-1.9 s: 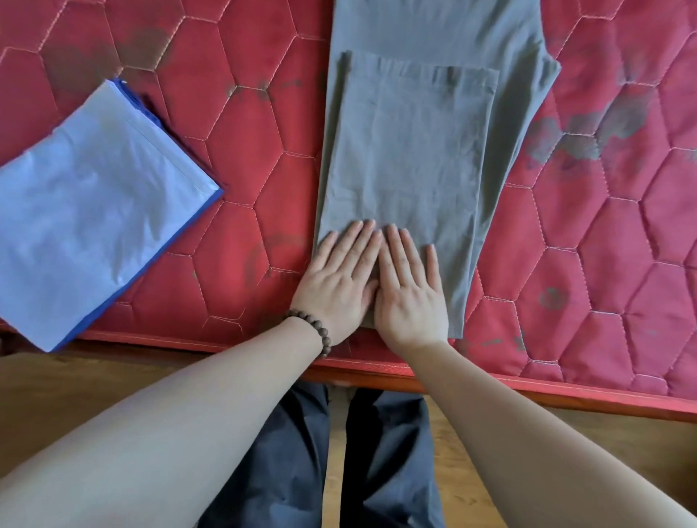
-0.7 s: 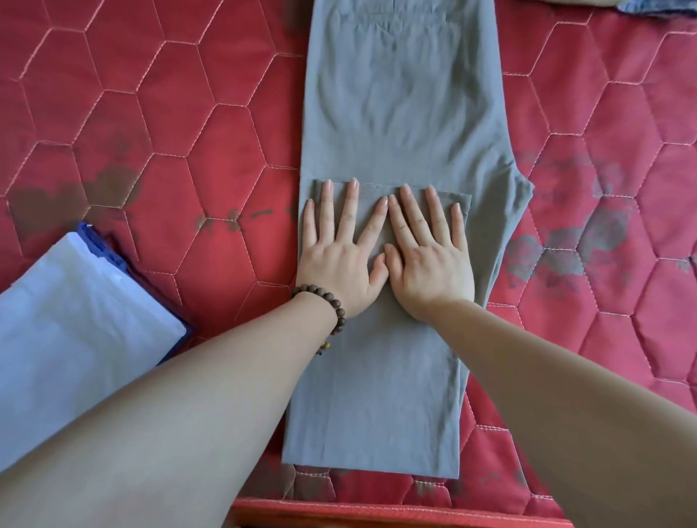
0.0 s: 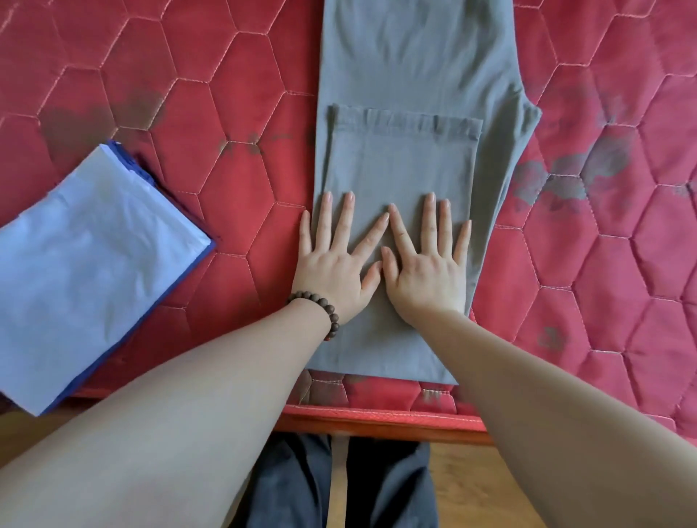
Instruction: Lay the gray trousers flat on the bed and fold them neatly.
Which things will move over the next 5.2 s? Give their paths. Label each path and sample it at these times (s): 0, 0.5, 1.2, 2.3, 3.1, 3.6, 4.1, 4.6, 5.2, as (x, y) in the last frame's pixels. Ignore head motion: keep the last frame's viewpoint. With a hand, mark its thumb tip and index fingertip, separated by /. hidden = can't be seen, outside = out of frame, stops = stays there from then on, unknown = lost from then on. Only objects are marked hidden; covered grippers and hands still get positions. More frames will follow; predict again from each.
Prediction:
gray trousers: (408, 152) (408, 152) (408, 152) (408, 152) (413, 141) (417, 136) (415, 168) (420, 168) (422, 147)
left hand: (376, 261)/(380, 212) (362, 337)/(366, 289) (381, 248)/(378, 209) (271, 149)/(321, 102) (352, 124)/(349, 159) (343, 143)/(353, 140) (362, 81)/(363, 96) (357, 97)/(362, 101) (336, 172)/(343, 196)
right hand: (388, 247)/(396, 206) (373, 323)/(380, 280) (383, 259)/(390, 213) (541, 194)/(529, 143) (463, 114)/(461, 153) (500, 132)/(484, 145) (487, 108)/(480, 126) (486, 113)/(491, 129) (509, 177)/(472, 223)

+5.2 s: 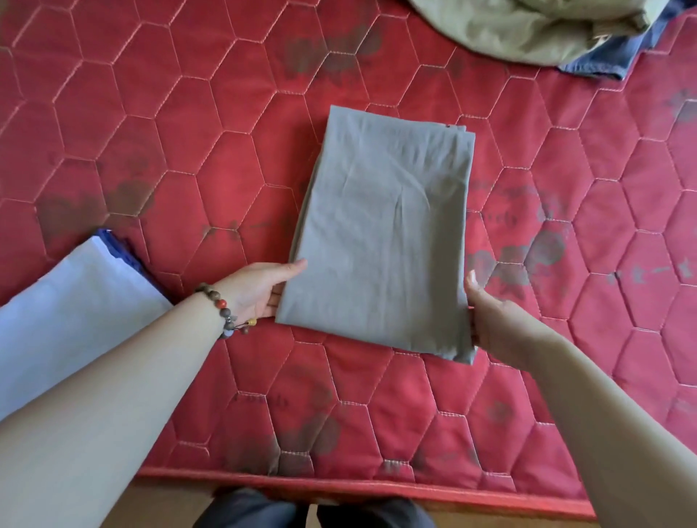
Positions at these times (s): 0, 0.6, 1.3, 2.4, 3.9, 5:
gray trousers: (387, 234) (385, 232) (386, 219) (392, 242) (211, 157) (213, 143)
left hand: (307, 262)/(314, 279) (303, 265)/(295, 277) (361, 256)/(368, 217) (363, 258)/(355, 207) (127, 148)/(90, 110) (365, 105)/(322, 77)
right hand: (457, 274)/(429, 305) (448, 342)/(451, 343) (377, 275)/(379, 239) (409, 163)/(402, 130) (304, 161)/(314, 121) (456, 54)/outside

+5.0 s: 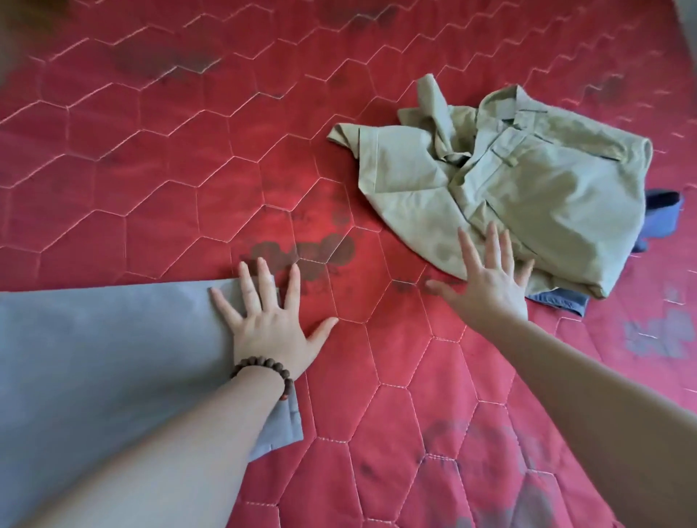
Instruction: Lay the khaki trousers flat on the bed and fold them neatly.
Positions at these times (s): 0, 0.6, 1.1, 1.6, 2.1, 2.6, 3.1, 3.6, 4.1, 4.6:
khaki trousers: (512, 185) (508, 194) (501, 200) (476, 278) (468, 276) (566, 411) hidden hidden hidden hidden
blue jeans: (653, 221) (653, 221) (636, 234) (688, 397) hidden hidden hidden hidden hidden hidden
left hand: (331, 316)/(288, 275) (324, 313)/(286, 273) (326, 310)/(288, 270) (305, 315)/(281, 278) (314, 338)/(287, 288) unknown
right hand: (426, 281)/(463, 228) (455, 262)/(484, 209) (485, 243)/(483, 225) (434, 356)/(460, 333) (485, 328)/(479, 344) unknown

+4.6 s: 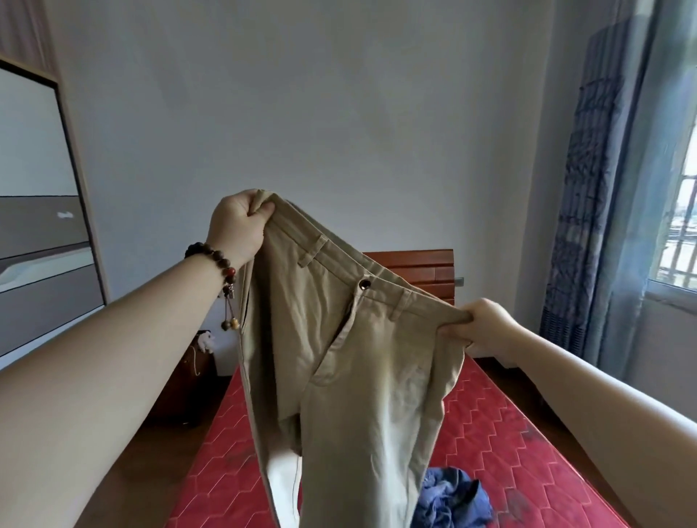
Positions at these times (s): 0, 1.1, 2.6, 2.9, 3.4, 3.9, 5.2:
khaki trousers: (348, 381) (433, 390) (432, 379) (429, 368) (467, 369) (490, 384) (484, 384)
left hand: (268, 200)/(273, 205) (381, 279)/(377, 292) (423, 250)/(426, 249) (398, 229)/(401, 222) (389, 238)/(385, 239) (428, 297)/(418, 268) (450, 255)/(442, 248)
right hand: (437, 334)/(448, 333) (472, 290)/(480, 293) (476, 281)/(496, 257) (502, 285)/(488, 268) (497, 240)/(490, 237) (514, 253)/(515, 257) (529, 251)/(525, 242)

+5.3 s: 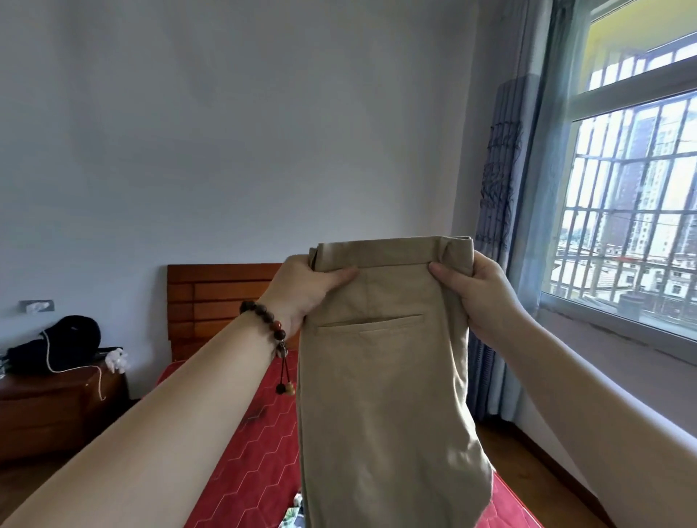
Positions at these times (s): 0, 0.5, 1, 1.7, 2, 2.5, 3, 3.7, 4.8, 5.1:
khaki trousers: (390, 392) (364, 385) (341, 399) (240, 454) (307, 523) outside outside outside outside outside
left hand: (364, 266)/(355, 264) (345, 231)/(338, 224) (297, 231)/(291, 220) (41, 258)/(43, 247) outside unknown
right hand: (427, 263)/(428, 255) (407, 359)/(409, 345) (412, 416)/(407, 441) (363, 514)/(353, 475) outside unknown

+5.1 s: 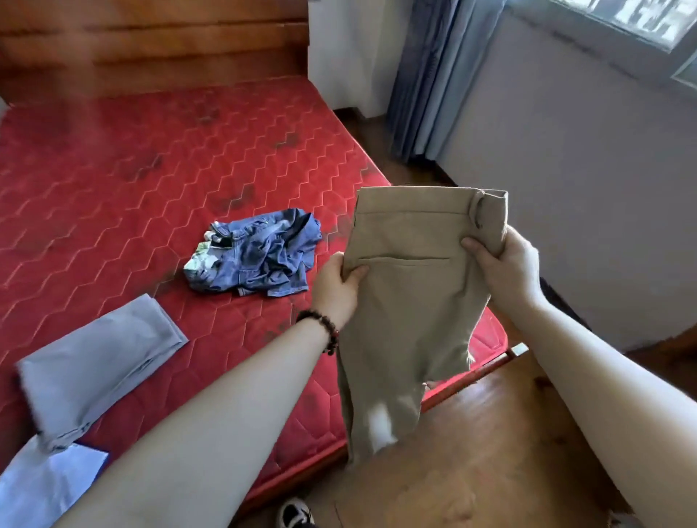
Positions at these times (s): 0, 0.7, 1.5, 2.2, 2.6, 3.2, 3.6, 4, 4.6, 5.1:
khaki trousers: (414, 316) (366, 328) (365, 304) (368, 314) (368, 314) (368, 314) (368, 314) (368, 318) (368, 319) (366, 328)
left hand: (363, 267)/(359, 269) (341, 254)/(326, 250) (331, 239)/(324, 240) (360, 297)/(354, 282) (370, 346)/(364, 328) (379, 412)/(372, 388) (353, 351)/(348, 345) (354, 342)/(347, 352) (354, 367)/(356, 378) (360, 409)/(365, 412)
right hand: (464, 238)/(476, 242) (393, 234)/(403, 228) (377, 231)/(382, 226) (366, 294)/(363, 282) (375, 342)/(373, 326) (384, 409)/(381, 385) (403, 350)/(411, 336) (411, 343)/(415, 353) (414, 350)/(416, 376) (415, 404)/(414, 413)

